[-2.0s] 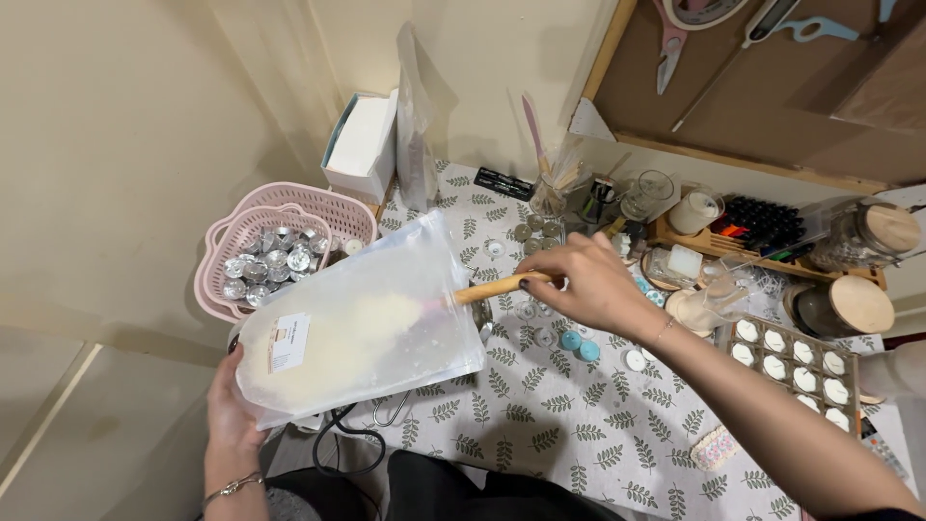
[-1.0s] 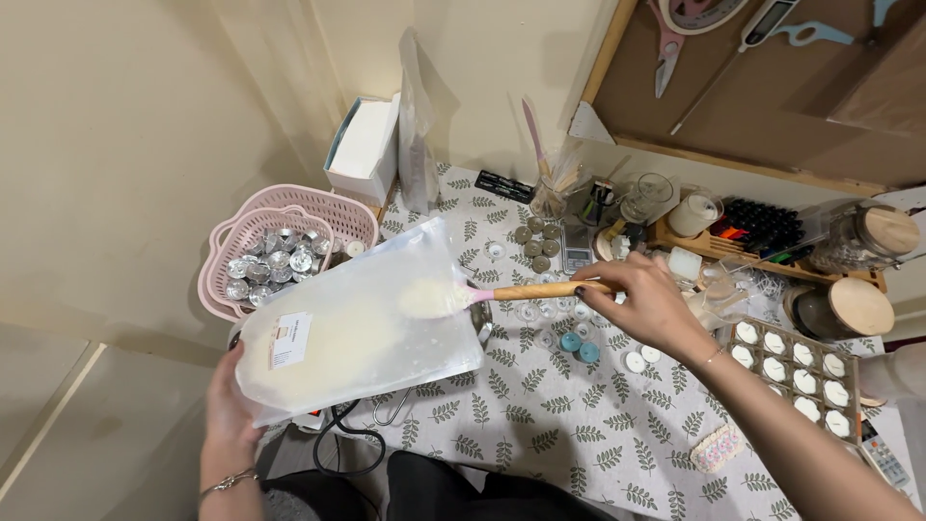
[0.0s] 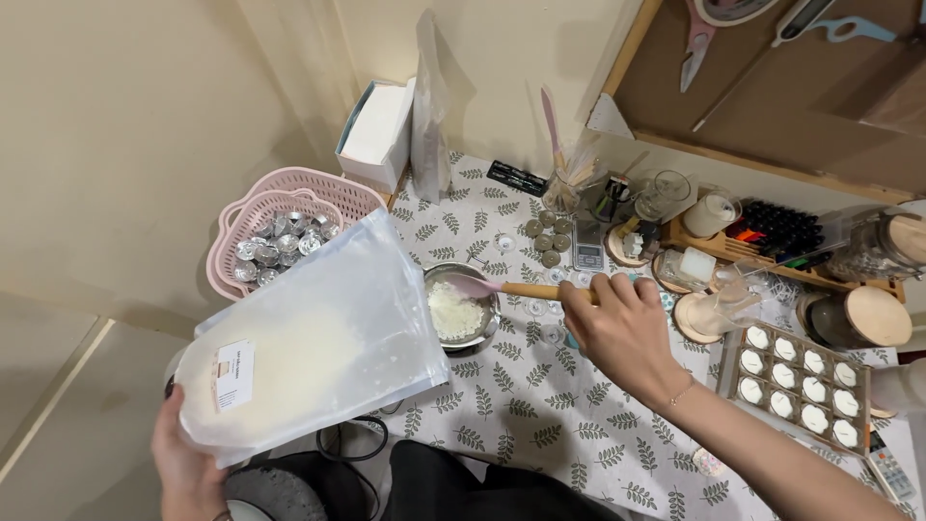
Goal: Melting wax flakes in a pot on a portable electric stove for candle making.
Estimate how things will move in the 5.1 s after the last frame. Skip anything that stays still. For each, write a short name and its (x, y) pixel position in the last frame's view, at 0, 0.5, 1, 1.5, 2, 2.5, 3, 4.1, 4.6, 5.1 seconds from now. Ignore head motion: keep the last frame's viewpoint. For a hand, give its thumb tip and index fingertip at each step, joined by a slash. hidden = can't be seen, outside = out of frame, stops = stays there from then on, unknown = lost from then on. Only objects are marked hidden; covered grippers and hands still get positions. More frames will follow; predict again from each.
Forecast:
translucent pouch of wax flakes with white label: (315, 342) (320, 339) (332, 336) (374, 318) (427, 311) (398, 318) (361, 319) (345, 338) (387, 314) (437, 305)
pink silicone spoon with wooden handle: (528, 291) (565, 277) (552, 306) (531, 289) (472, 328) (512, 307) (535, 290) (543, 289) (504, 283) (473, 317)
left hand: (177, 392)/(209, 367) (183, 394)/(216, 366) (195, 382)/(227, 359) (240, 347)/(269, 329) (298, 315)/(326, 305) (275, 332)/(301, 318) (235, 348)/(264, 330) (216, 377)/(248, 358) (256, 335)/(284, 319) (309, 299)/(335, 290)
right hand: (571, 309)/(570, 297) (634, 290)/(635, 275) (611, 327)/(610, 306) (618, 300)/(615, 279) (520, 320)/(518, 310) (575, 312)/(568, 298) (609, 301)/(605, 286) (599, 307)/(601, 292) (567, 295)/(567, 278) (518, 318)/(512, 301)

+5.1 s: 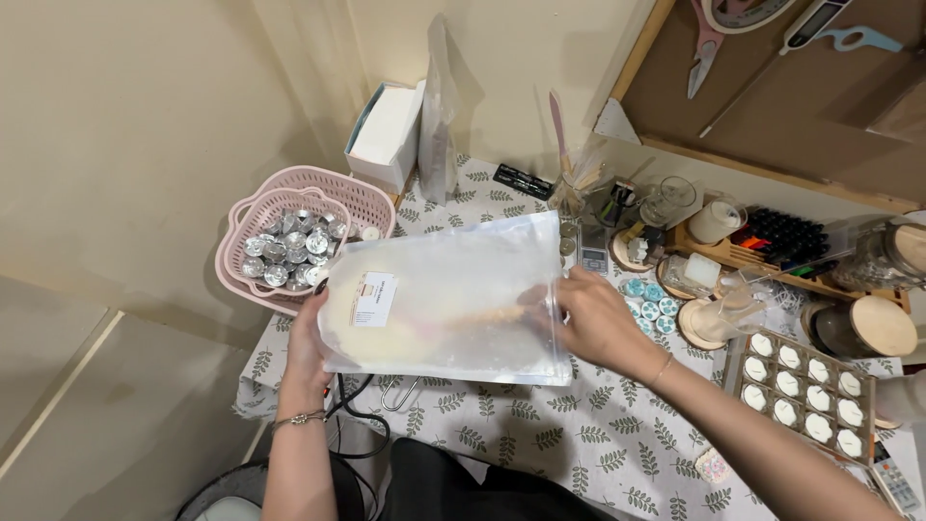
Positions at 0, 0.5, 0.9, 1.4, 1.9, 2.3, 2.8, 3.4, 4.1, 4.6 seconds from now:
translucent pouch of wax flakes with white label: (447, 304) (427, 305) (399, 309) (392, 308) (366, 321) (328, 336) (333, 333) (394, 323) (388, 292) (388, 296)
pink silicone spoon with wooden handle: (485, 316) (516, 298) (533, 298) (540, 298) (558, 298) (550, 300) (546, 298) (487, 321) (608, 281) (645, 296)
left hand: (322, 294)/(347, 287) (304, 306)/(331, 297) (274, 320)/(302, 307) (269, 320)/(296, 308) (242, 340)/(269, 328) (199, 373)/(224, 355) (204, 374)/(234, 352) (260, 348)/(287, 331) (254, 333)/(283, 309) (252, 333)/(282, 308)
right hand: (530, 317)/(523, 301) (579, 305)/(572, 290) (601, 308)/(598, 292) (611, 310)/(610, 296) (630, 312)/(626, 299) (608, 313)/(607, 301) (605, 318)/(606, 302) (562, 326)/(552, 303) (750, 334)/(745, 296) (771, 359)/(761, 328)

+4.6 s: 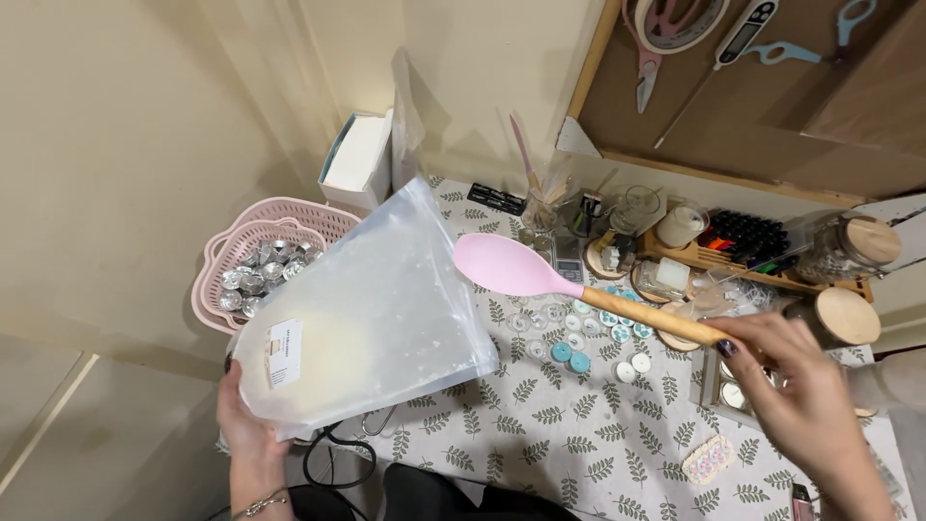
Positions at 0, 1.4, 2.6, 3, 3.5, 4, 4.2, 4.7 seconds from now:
translucent pouch of wax flakes with white label: (369, 320) (314, 243) (494, 110) (459, 130) (437, 139) (441, 124) (443, 115) (463, 171)
pink silicone spoon with wooden handle: (608, 301) (523, 373) (532, 379) stops
left hand: (233, 366)/(264, 339) (236, 362)/(274, 325) (384, 236)/(366, 205) (351, 239)/(355, 224) (368, 214)/(370, 197) (465, 132)/(451, 154) (477, 135)/(464, 147) (470, 124)/(467, 128)
right hand: (728, 352)/(717, 323) (553, 426)/(553, 418) (541, 113)/(537, 138) (483, 156)/(482, 175) (462, 145)/(470, 149) (468, 152)/(473, 155) (476, 158)/(475, 154) (481, 154)/(484, 158)

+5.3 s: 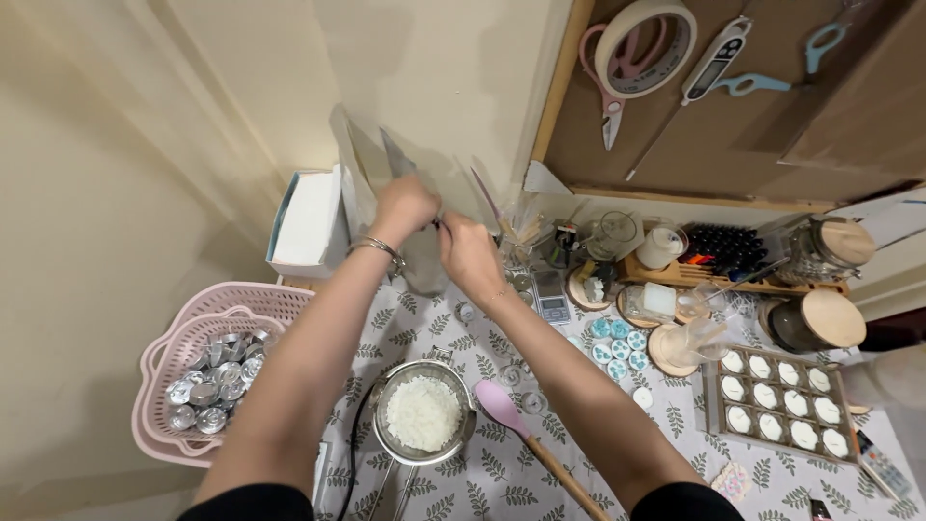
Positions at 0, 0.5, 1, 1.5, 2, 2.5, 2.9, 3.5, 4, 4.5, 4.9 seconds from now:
translucent pouch of wax flakes with white label: (424, 236) (421, 230) (412, 217) (406, 215) (414, 222) stops
pink silicone spoon with wooden handle: (535, 447) (535, 447) (535, 447) (535, 447) (535, 447) (534, 457) (590, 431) (550, 204) (510, 234) stops
pink silicone spatula with wooden handle: (501, 220) (501, 220) (501, 220) (501, 220) (501, 220) (501, 220) (501, 220) (501, 220) (492, 214) (487, 205) (533, 304)
left hand: (433, 198)/(424, 215) (421, 182)/(423, 200) (398, 148)/(399, 165) (376, 130)/(375, 131) (392, 127)/(394, 133) outside/(204, 505) (319, 460)/(303, 428) (327, 456)/(311, 423) (282, 489)/(277, 463) (300, 515)/(296, 487) (386, 491)/(376, 445)
right hand: (442, 227)/(445, 227) (442, 232)/(446, 233) (438, 225)/(443, 228) (432, 222)/(435, 224) (436, 213)/(433, 224) (526, 456)/(543, 472) (585, 444)/(592, 437) (543, 206)/(548, 201) (495, 222)/(506, 229) (488, 196)/(492, 191) (559, 277)/(546, 268)

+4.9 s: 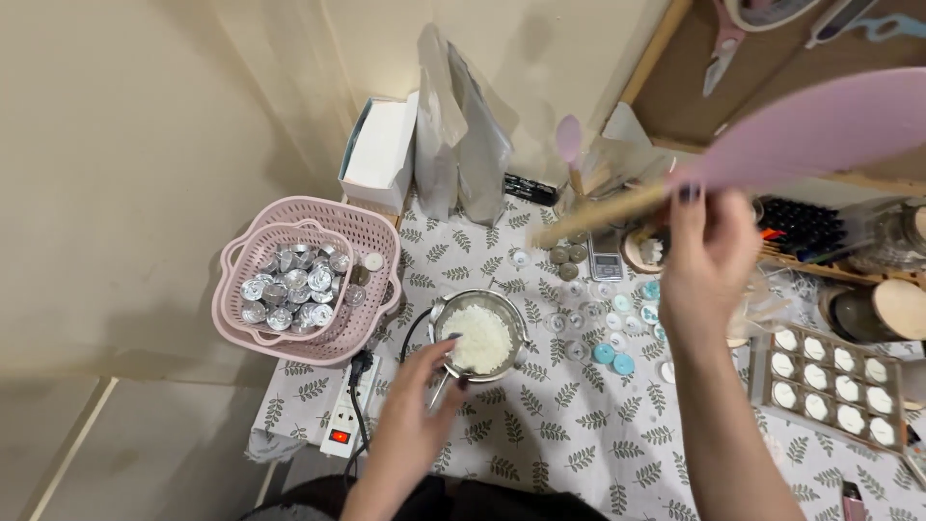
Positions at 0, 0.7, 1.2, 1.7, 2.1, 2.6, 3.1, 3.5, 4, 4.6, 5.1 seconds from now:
pink silicone spatula with wooden handle: (673, 191) (589, 328) (614, 392) (550, 406) (545, 409) (520, 390) (518, 397) (520, 395) (518, 375) (515, 353) (531, 364)
left hand: (458, 385)/(450, 345) (511, 407)/(499, 388) (477, 420)/(483, 427) (487, 405)/(517, 413) (489, 399)/(520, 414) (492, 403)/(527, 416) (488, 403)/(520, 420) (447, 396)/(470, 425) (426, 389)/(442, 425) (422, 380)/(428, 419) (419, 378)/(423, 419)
right hand: (679, 187)/(661, 180) (585, 353)/(568, 336) (626, 415)/(627, 382) (561, 424)/(560, 395) (551, 417)/(554, 408) (525, 401)/(533, 385) (525, 408)/(531, 380) (529, 401)/(528, 384) (531, 381)/(513, 358) (525, 354)/(506, 349) (540, 365)/(516, 359)

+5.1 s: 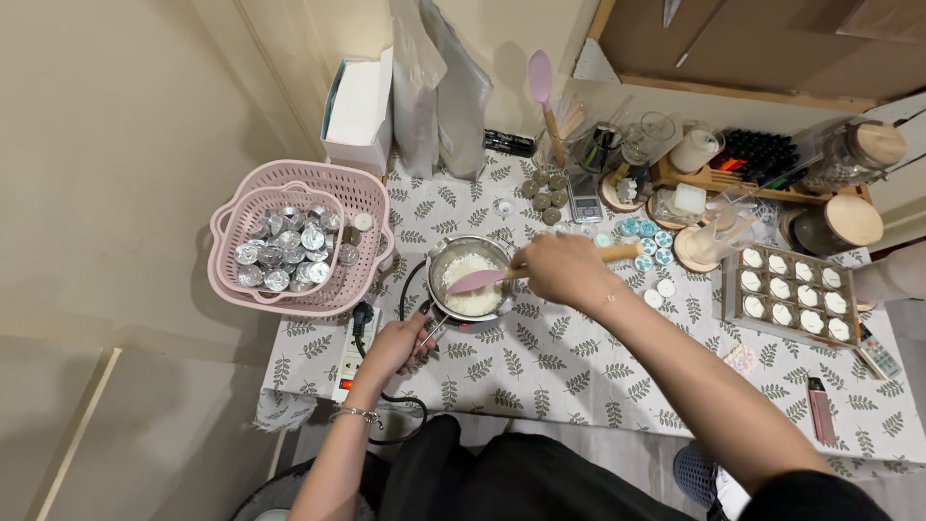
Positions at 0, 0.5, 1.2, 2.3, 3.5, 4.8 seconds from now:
pink silicone spatula with wooden handle: (528, 269) (511, 282) (527, 286) (527, 274) (513, 285) (523, 281)
left hand: (422, 310)/(429, 348) (430, 314)/(442, 353) (435, 325)/(454, 360) (433, 317)/(447, 356) stops
right hand: (536, 276)/(513, 274) (546, 294)/(512, 287) (525, 286)/(515, 284) (525, 273)/(516, 273) (511, 287)/(504, 289) (521, 281)/(509, 286)

